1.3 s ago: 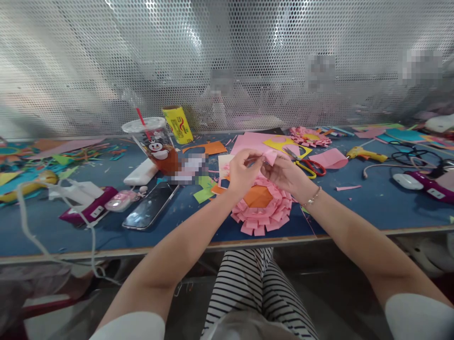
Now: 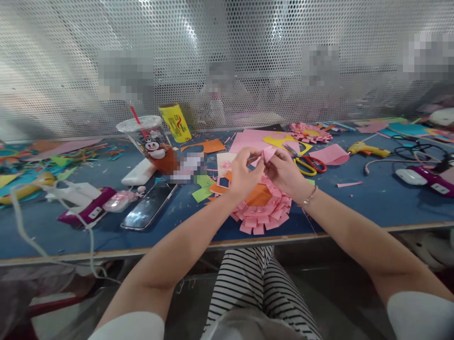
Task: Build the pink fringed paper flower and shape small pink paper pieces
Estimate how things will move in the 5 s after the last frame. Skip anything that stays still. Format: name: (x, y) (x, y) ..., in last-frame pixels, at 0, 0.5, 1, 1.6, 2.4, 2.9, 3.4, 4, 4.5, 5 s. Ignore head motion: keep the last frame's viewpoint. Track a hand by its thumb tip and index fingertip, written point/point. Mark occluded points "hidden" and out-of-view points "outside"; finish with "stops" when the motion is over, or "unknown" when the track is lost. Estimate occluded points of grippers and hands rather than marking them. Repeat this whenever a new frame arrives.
small folded pink paper piece: (268, 153) (266, 154) (265, 156) (259, 157) (255, 155) (259, 153) stops
left hand: (262, 161)/(263, 157) (264, 154)/(263, 155) (262, 155)/(261, 158) (258, 154)/(256, 157) (253, 155)/(251, 158) (257, 155)/(255, 159) stops
right hand: (265, 154)/(268, 155) (264, 157)/(266, 157) (264, 157)/(265, 156) (261, 162)/(262, 155) (260, 165)/(257, 157) (262, 160)/(263, 157) (263, 163)/(266, 155) (265, 163)/(266, 157) (263, 163)/(264, 156) (260, 159)/(261, 160)

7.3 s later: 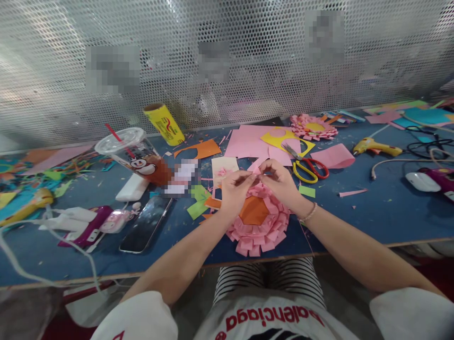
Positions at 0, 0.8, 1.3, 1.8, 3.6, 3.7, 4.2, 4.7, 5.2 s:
small folded pink paper piece: (256, 169) (257, 175) (254, 172) (238, 169) (210, 144) (217, 151) (224, 166) (221, 171) (188, 154)
pink fringed paper flower with orange center: (257, 215) (257, 215) (257, 215) (254, 218) hidden hidden (323, 151) stops
pink paper offcut sheet: hidden hidden hidden hidden (261, 188) (261, 188) (255, 184) (263, 178) (271, 166)
left hand: (256, 176)/(256, 176) (259, 179)/(259, 179) (257, 179)/(254, 173) (241, 172)/(240, 171) (213, 149)/(207, 147) (221, 156)/(215, 152) (227, 171)/(224, 171) (219, 170)/(217, 171) (190, 155)/(187, 157)
right hand: (261, 176)/(262, 172) (258, 174)/(257, 174) (258, 172)/(257, 169) (263, 199)/(267, 181) unknown

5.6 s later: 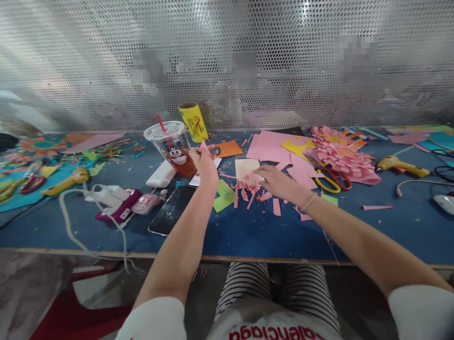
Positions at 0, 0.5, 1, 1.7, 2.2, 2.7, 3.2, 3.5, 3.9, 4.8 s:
small folded pink paper piece: (204, 147) (209, 146) (213, 147) (215, 147) (216, 147) (217, 147) (217, 147) (217, 147) (219, 147) (239, 158)
left hand: (204, 148)/(202, 151) (209, 148)/(207, 150) (214, 148)/(212, 150) (216, 148)/(215, 150) (216, 147)/(215, 150) (217, 146)/(215, 150) (217, 146)/(216, 150) (217, 147)/(216, 150) (219, 147)/(217, 151) (240, 157)/(235, 160)
right hand: (261, 180)/(252, 173) (249, 180)/(250, 184) (261, 186)/(254, 185) (248, 188)/(248, 187) (246, 188)/(240, 184) (260, 187)/(251, 187) (248, 203)/(246, 200) (249, 195)/(246, 197) (250, 190)/(248, 193) (304, 180)/(305, 169)

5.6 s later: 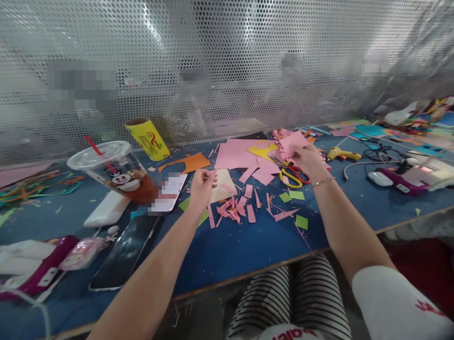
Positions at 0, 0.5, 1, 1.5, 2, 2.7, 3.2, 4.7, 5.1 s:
small folded pink paper piece: (214, 176) (219, 179) (223, 180) (226, 185) (239, 190) (241, 187) (238, 186) (238, 189) (238, 190)
pink paper offcut sheet: (292, 144) (279, 159) (263, 176) hidden hidden hidden hidden hidden hidden
left hand: (215, 174)/(211, 176) (223, 179)/(220, 179) (226, 181)/(223, 182) (227, 184)/(224, 186) (240, 193)/(237, 193) (239, 190)/(239, 188) (238, 187)/(237, 189) stops
right hand: (290, 149)/(292, 149) (279, 163)/(280, 152) (263, 177)/(261, 167) (256, 182)/(254, 177) (242, 193)/(242, 194) (247, 186)/(244, 188) (245, 186)/(243, 186) (247, 188)/(238, 192) (250, 191)/(238, 191)

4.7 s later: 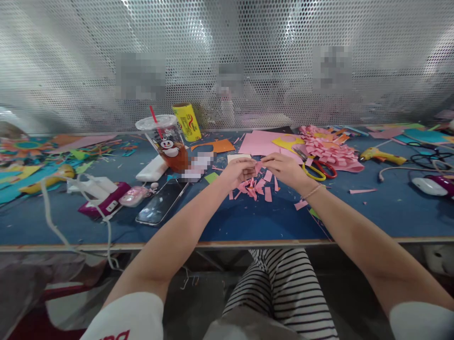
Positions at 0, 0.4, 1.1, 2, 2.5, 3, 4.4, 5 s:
right hand: (267, 166)/(258, 169) (269, 171)/(257, 169) (262, 162)/(264, 166) (264, 163)/(262, 163) (265, 164)/(262, 165) (265, 160)/(266, 161) (263, 162)/(263, 163) (264, 163)/(263, 164)

